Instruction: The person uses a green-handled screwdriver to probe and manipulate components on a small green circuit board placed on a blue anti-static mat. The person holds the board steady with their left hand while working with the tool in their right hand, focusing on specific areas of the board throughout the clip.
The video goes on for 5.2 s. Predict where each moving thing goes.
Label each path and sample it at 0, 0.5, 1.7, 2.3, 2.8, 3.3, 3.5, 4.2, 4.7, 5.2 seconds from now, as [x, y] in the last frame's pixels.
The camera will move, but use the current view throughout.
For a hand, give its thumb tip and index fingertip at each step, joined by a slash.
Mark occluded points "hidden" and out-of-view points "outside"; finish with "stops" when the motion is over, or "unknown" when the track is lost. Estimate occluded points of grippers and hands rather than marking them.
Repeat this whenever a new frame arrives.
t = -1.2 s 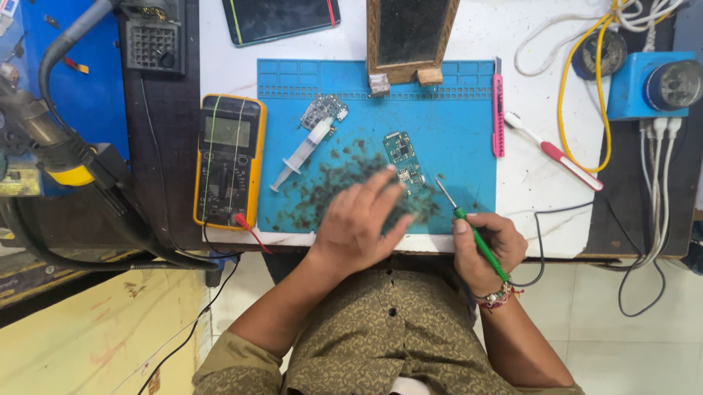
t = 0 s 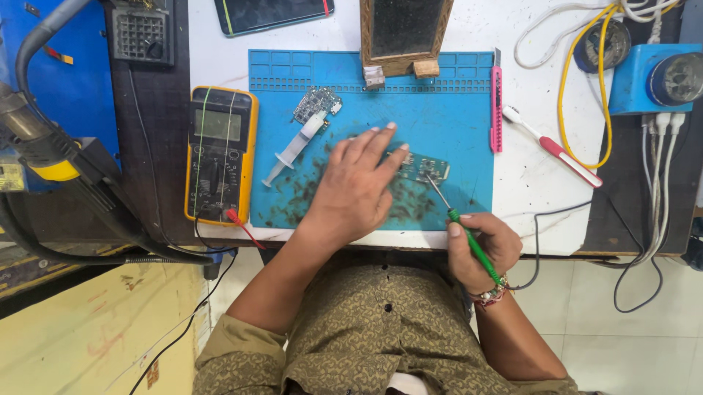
green-handled screwdriver-like tool: [464, 229] [439, 220] stops
left hand: [384, 188]/[400, 146] [374, 199]/[376, 173] stops
right hand: [458, 222]/[466, 217] [431, 216]/[438, 209] [429, 212]/[434, 207] [429, 213]/[434, 207] [428, 214]/[434, 207] [430, 212]/[436, 207] stops

